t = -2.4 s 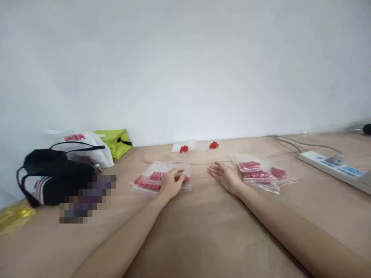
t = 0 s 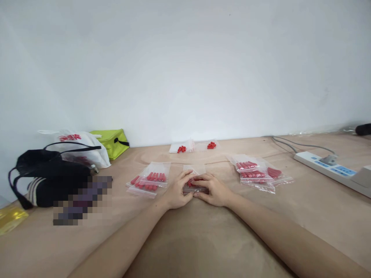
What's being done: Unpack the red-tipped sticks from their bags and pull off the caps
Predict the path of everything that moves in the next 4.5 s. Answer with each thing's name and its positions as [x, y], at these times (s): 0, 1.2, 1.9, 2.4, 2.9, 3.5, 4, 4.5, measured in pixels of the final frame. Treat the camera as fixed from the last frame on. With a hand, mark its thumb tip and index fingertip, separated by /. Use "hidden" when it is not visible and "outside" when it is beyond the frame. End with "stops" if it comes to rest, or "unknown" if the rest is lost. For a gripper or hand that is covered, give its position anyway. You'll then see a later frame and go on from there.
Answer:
left hand: [190, 193]/[197, 176] [193, 185]/[198, 185] [193, 184]/[195, 185] [192, 184]/[196, 186] [193, 185]/[197, 186] [197, 191]/[200, 181] [191, 189]/[193, 183] [192, 190]/[193, 182]
right hand: [195, 196]/[189, 185] [200, 180]/[202, 187] [200, 182]/[199, 188] [202, 183]/[201, 190] [198, 182]/[197, 187] [202, 177]/[200, 180] [209, 185]/[212, 187] [206, 191]/[202, 176]

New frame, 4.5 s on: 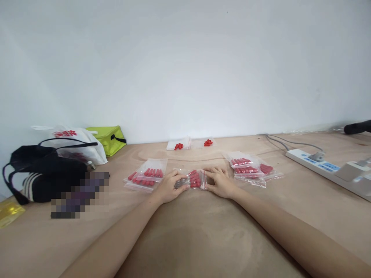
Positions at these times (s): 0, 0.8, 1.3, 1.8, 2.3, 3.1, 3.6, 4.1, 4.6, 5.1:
bunch of red-tipped sticks: hidden [195, 176] [195, 176] [214, 169] [219, 169] [217, 172] [213, 172] stops
bunch of red-tipped sticks: hidden hidden hidden [190, 174] [190, 174] [190, 174] [190, 174] [192, 181] [194, 183] [200, 175]
right hand: [202, 187]/[198, 173] [197, 186]/[199, 180] [199, 185]/[199, 181] [216, 170]/[218, 167] [218, 171]/[221, 171] [213, 177]/[215, 172] [202, 178]/[205, 179] [197, 186]/[199, 178] [199, 189]/[201, 184] [203, 177]/[202, 174]

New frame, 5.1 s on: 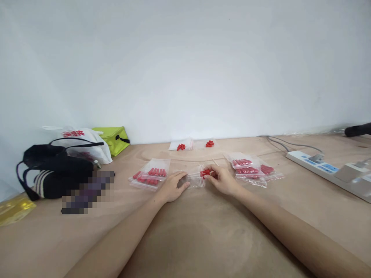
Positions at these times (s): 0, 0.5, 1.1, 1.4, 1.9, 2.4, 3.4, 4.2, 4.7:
clear zip bag: [191, 178] [190, 175] [190, 175] [192, 179] [191, 180] [190, 190] [191, 190] [169, 170] [170, 170]
bunch of red-tipped sticks: [203, 174] [223, 154] [221, 172] [221, 173] [220, 171] [221, 174] [220, 173] [223, 171] [223, 171]
left hand: [189, 183]/[188, 173] [186, 180]/[185, 173] [187, 181]/[184, 175] [188, 180]/[187, 175] [187, 182]/[185, 175] [194, 190]/[197, 178] [192, 182]/[191, 175] [167, 165]/[164, 156] unknown
right hand: [206, 176]/[204, 174] [226, 157]/[222, 153] [217, 178]/[216, 176] [215, 178]/[215, 174] [213, 172]/[214, 172] [218, 179]/[216, 175] [213, 176]/[213, 174] [200, 193]/[199, 190] [201, 193]/[200, 192]

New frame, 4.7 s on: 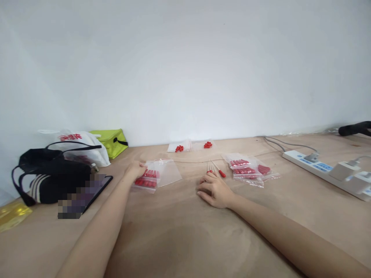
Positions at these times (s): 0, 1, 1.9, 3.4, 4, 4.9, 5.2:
clear zip bag: hidden [190, 178] [192, 179] [195, 188] [196, 197] [195, 193] [195, 193]
right hand: [199, 195]/[198, 193] [202, 187]/[202, 188] [200, 189]/[199, 190] [207, 196]/[207, 200] [208, 201]/[202, 195] [207, 195]/[204, 193] [206, 195]/[205, 193]

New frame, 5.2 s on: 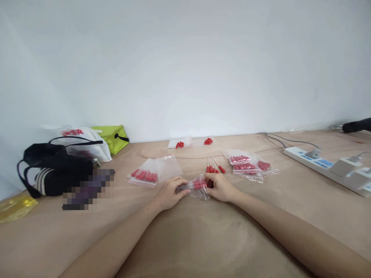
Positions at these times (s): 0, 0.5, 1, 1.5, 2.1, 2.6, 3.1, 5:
clear zip bag: [194, 187] [194, 187] [193, 185] [194, 184] [194, 185] [197, 189] [196, 189] [165, 163]
bunch of red-tipped sticks: [198, 184] [203, 181] [221, 162] [224, 163] stops
bunch of red-tipped sticks: hidden hidden [195, 182] [195, 182] [195, 182] [195, 182] [201, 187] [220, 169]
left hand: [189, 191]/[191, 186] [189, 189]/[190, 186] [187, 188]/[187, 184] [188, 189]/[188, 181] [188, 190]/[189, 181] [191, 196]/[193, 182] [191, 197]/[195, 182] [163, 166]/[166, 165]
right hand: [205, 189]/[204, 188] [203, 187]/[207, 181] [224, 163]/[226, 160] [223, 166]/[220, 165] [219, 169]/[222, 170] [203, 187]/[203, 183] [204, 191]/[207, 187] [218, 171]/[217, 172]

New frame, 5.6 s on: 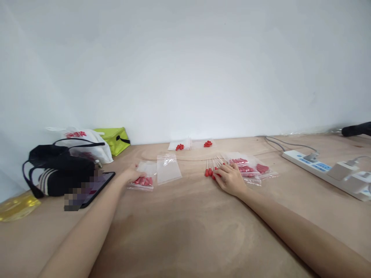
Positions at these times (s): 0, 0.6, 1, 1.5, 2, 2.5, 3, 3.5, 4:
clear zip bag: [144, 177] [186, 182] [188, 174] [188, 174] [188, 174] [187, 174] [189, 189] [191, 187] [196, 192]
left hand: [144, 173]/[142, 166] [185, 174]/[185, 173] [188, 192]/[189, 189] [186, 186]/[186, 188] [189, 183]/[190, 185] [189, 181]/[191, 185] [181, 178]/[183, 171] [179, 183]/[184, 174] [189, 203]/[194, 190]
right hand: [216, 174]/[215, 176] [195, 189]/[192, 182] [196, 182]/[196, 187] [195, 184]/[196, 185] [195, 183]/[195, 185] [192, 185]/[194, 189] [208, 191]/[209, 195] [206, 186]/[204, 187] [211, 187]/[206, 187]

